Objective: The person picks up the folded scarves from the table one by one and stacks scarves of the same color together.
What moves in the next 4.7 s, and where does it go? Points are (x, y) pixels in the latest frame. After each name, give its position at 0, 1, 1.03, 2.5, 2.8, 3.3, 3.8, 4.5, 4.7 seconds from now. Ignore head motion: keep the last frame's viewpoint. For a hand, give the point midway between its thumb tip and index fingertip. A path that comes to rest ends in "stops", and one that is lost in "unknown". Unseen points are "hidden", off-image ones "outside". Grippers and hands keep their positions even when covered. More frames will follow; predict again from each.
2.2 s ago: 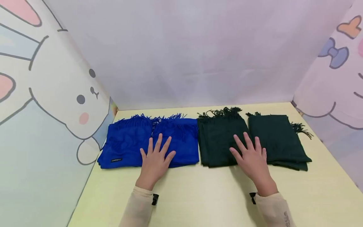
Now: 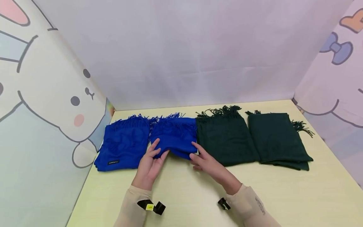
blue fringed scarf: (173, 137) (172, 137) (172, 137) (173, 150) stops
left hand: (158, 145) (155, 147) (155, 148) (157, 170) (156, 169) (140, 159) (113, 160) (88, 161) (93, 159)
right hand: (192, 149) (187, 147) (187, 148) (189, 165) (188, 166) (197, 160) (192, 158) (147, 162) (143, 160)

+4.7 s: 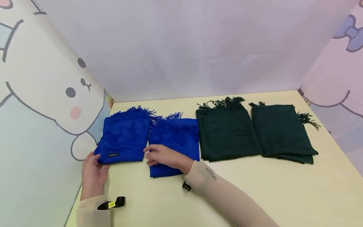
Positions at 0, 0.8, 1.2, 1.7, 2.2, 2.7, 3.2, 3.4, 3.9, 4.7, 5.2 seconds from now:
blue fringed scarf with black label: (124, 137) (125, 136) (126, 134) (127, 131) (129, 132) (130, 132) (128, 135) (128, 135) (122, 138) (122, 134) (131, 129)
left hand: (92, 153) (97, 148) (107, 147) (109, 146) (106, 153) (108, 151) (107, 148) (105, 147) (98, 145) (89, 141) (96, 133)
right hand: (143, 154) (138, 152) (135, 150) (133, 144) (135, 142) (137, 143) (139, 143) (139, 143) (136, 140) (138, 133) (147, 128)

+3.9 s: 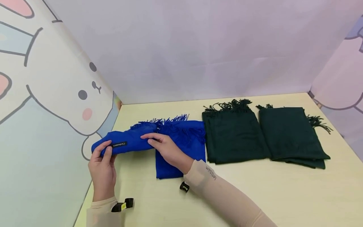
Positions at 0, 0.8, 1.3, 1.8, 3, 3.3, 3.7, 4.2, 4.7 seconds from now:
blue fringed scarf with black label: (129, 138) (130, 134) (139, 129) (151, 124) (177, 108) (176, 102) (172, 103) (172, 117) (174, 128)
left hand: (107, 145) (99, 140) (105, 133) (118, 125) (149, 103) (148, 99) (145, 99) (147, 114) (148, 129)
right hand: (143, 141) (145, 133) (154, 128) (166, 121) (192, 101) (191, 101) (187, 105) (187, 119) (190, 130)

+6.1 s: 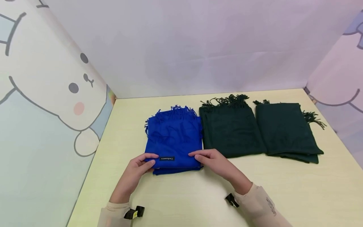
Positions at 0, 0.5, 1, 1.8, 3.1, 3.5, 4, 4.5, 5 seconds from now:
left hand: (155, 161) (156, 163) (157, 165) (157, 166) (204, 149) (208, 148) (210, 149) stops
right hand: (192, 158) (194, 159) (194, 162) (195, 163) (259, 149) (254, 150) (249, 152) stops

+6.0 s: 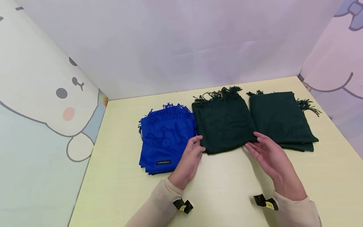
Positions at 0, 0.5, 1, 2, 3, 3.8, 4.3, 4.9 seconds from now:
dark green fringed scarf: (225, 124) (223, 122) (222, 122) (223, 120) (224, 122) (225, 130) (228, 135) (228, 139)
left hand: (204, 143) (204, 145) (208, 146) (208, 138) (204, 140) (207, 151) (208, 156) (209, 161)
right hand: (258, 134) (247, 128) (248, 127) (249, 124) (257, 132) (260, 142) (262, 147) (261, 151)

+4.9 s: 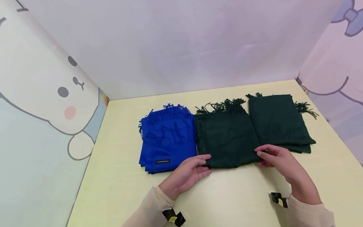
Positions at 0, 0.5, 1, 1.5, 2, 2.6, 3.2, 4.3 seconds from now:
left hand: (209, 161) (206, 151) (222, 150) (249, 149) (266, 142) (272, 141) (270, 133) (267, 131)
right hand: (259, 152) (274, 144) (292, 142) (275, 139) (278, 138) (280, 144) (299, 142) (309, 137)

